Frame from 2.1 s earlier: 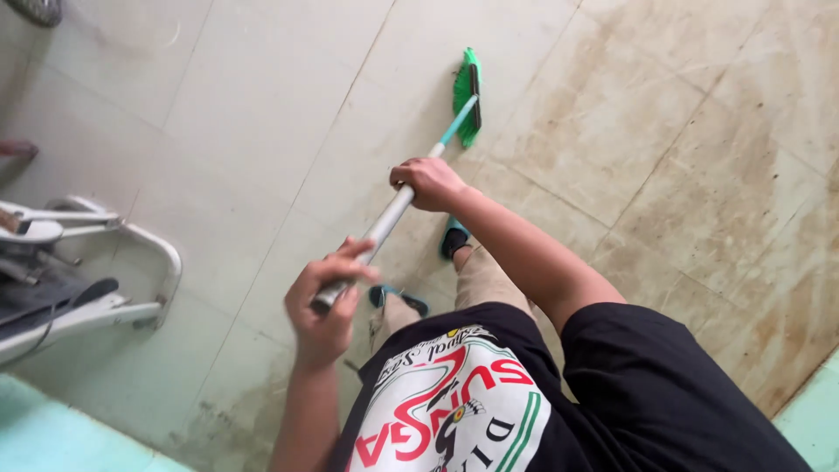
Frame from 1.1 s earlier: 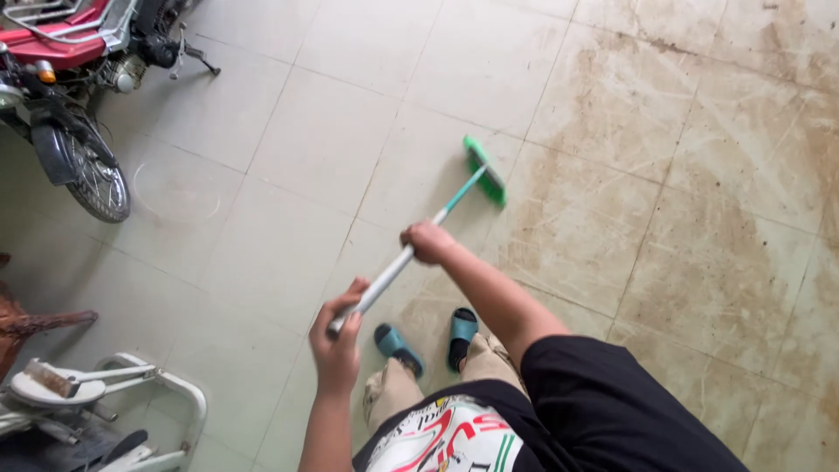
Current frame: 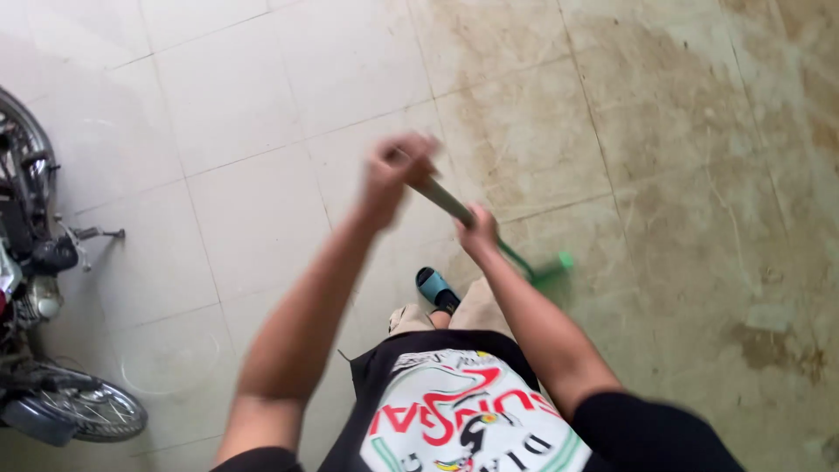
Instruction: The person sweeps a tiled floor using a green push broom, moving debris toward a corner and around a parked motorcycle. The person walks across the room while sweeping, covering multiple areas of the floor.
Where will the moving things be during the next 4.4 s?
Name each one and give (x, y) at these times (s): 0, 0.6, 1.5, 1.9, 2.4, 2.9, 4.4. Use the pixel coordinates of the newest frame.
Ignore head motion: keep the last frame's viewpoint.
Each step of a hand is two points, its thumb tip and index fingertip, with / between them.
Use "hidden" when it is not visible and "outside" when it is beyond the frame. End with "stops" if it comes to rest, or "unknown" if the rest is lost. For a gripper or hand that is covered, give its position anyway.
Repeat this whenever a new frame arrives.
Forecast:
green push broom: (503, 248) (514, 167) outside (631, 26) (652, 44) outside outside
left hand: (433, 145)/(429, 160) (327, 94)/(325, 134) outside outside outside outside outside
right hand: (456, 217)/(459, 214) (441, 173)/(446, 172) outside (543, 68)/(541, 66) (574, 86)/(579, 81) outside outside

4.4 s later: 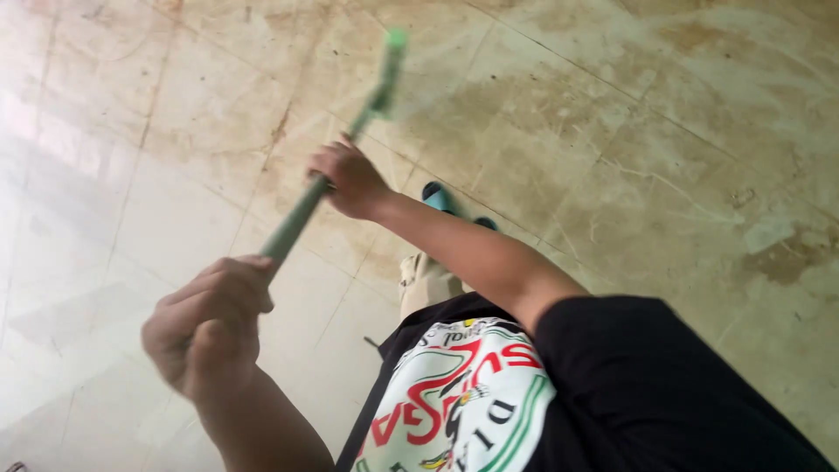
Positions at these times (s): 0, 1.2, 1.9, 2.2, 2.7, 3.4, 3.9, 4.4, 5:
green push broom: (355, 134) outside (798, 83) outside outside outside outside outside outside
left hand: (223, 333)/(252, 348) outside/(215, 15) (624, 20)/(622, 28) outside outside outside outside outside outside
right hand: (314, 185)/(315, 184) outside (686, 109)/(683, 107) (728, 102)/(724, 108) outside outside outside outside outside

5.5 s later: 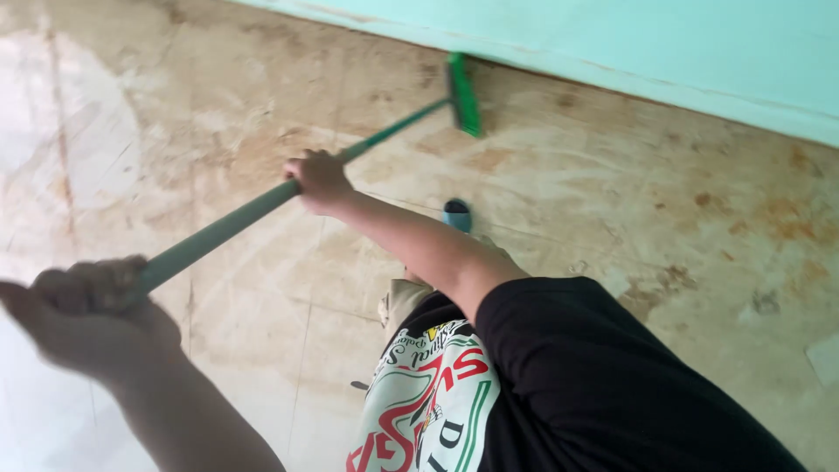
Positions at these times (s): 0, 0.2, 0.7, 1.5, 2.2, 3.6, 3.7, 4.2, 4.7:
green push broom: (347, 155) (239, 164) (452, 226) (208, 155) (472, 140) (404, 158) (347, 155) outside (278, 159)
left hand: (6, 291)/(96, 299) outside/(82, 415) (214, 289)/(246, 312) outside/(26, 383) (274, 149)/(284, 169) (215, 171)/(245, 201) (146, 182)/(173, 207) outside (72, 191)/(97, 205)
right hand: (302, 179)/(294, 186) (229, 205)/(224, 211) (419, 242)/(414, 240) (210, 200)/(198, 202) (438, 159)/(439, 165) (393, 184)/(387, 168) (338, 182)/(329, 170) (50, 208)/(40, 209) (294, 173)/(297, 164)

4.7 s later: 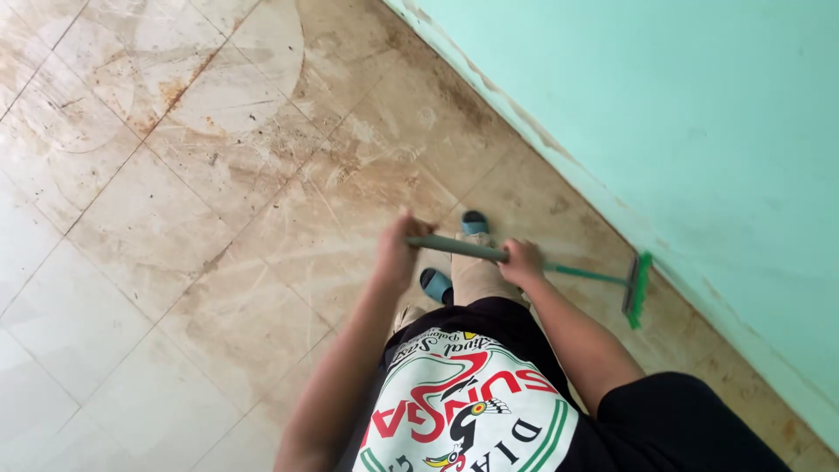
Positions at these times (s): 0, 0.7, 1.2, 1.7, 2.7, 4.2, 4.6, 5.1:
green push broom: (549, 267) outside (391, 39) (397, 37) (350, 51) outside (177, 76) (311, 231)
left hand: (405, 208)/(417, 232) (85, 17)/(135, 50) (138, 30)/(177, 56) outside outside outside (87, 263)/(134, 269) (278, 260)/(321, 262)
right hand: (497, 258)/(501, 252) (275, 58)/(265, 52) (371, 121)/(364, 116) (370, 79)/(369, 79) (351, 108)/(347, 104) outside (235, 165)/(236, 170) (402, 275)/(399, 284)

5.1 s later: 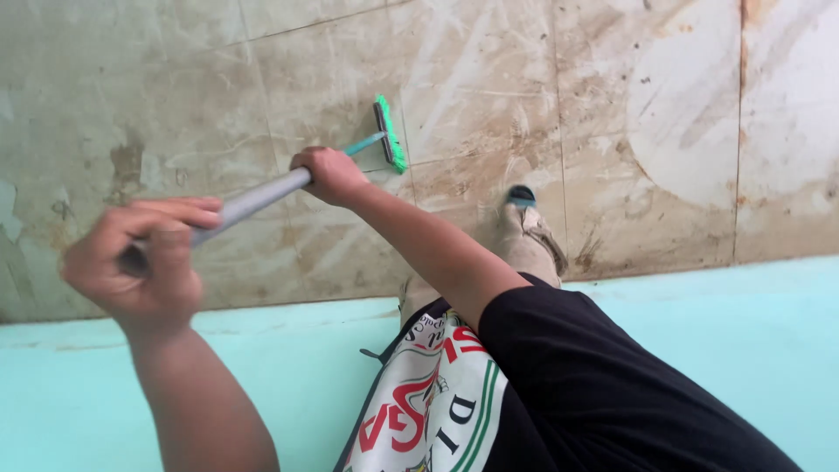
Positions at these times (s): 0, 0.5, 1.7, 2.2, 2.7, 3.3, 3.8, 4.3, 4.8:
green push broom: (351, 151) (608, 128) (663, 64) (372, 45) outside outside outside outside outside
left hand: (165, 214)/(181, 225) (472, 179)/(480, 194) (512, 135)/(524, 136) (123, 135)/(140, 124) outside outside outside outside outside
right hand: (303, 179)/(296, 172) (544, 168)/(535, 157) (592, 117)/(579, 111) (322, 129)/(317, 120) (426, 41)/(418, 35) outside outside outside outside

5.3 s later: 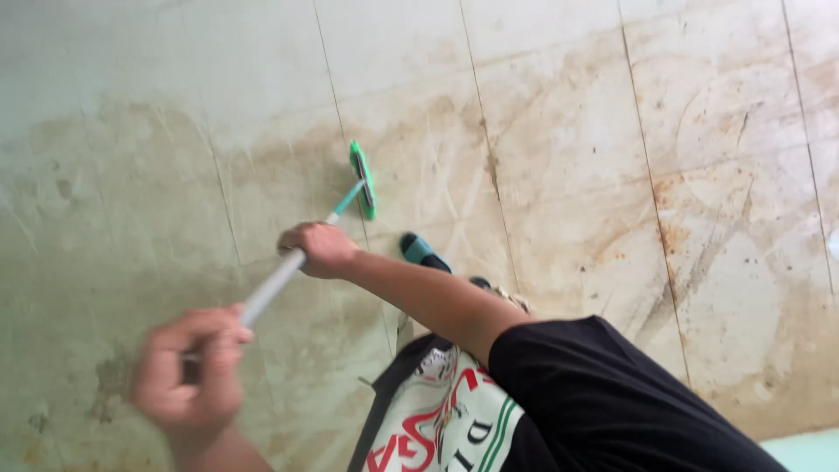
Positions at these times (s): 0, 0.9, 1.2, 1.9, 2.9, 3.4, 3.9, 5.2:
green push broom: (332, 219) (328, 140) (213, 130) outside outside outside outside outside
left hand: (205, 329)/(218, 331) (41, 212)/(31, 192) outside (412, 3)/(427, 6) outside outside outside outside
right hand: (292, 255)/(283, 249) (287, 187)/(273, 176) (187, 189)/(170, 181) (509, 83)/(504, 74) outside outside outside outside

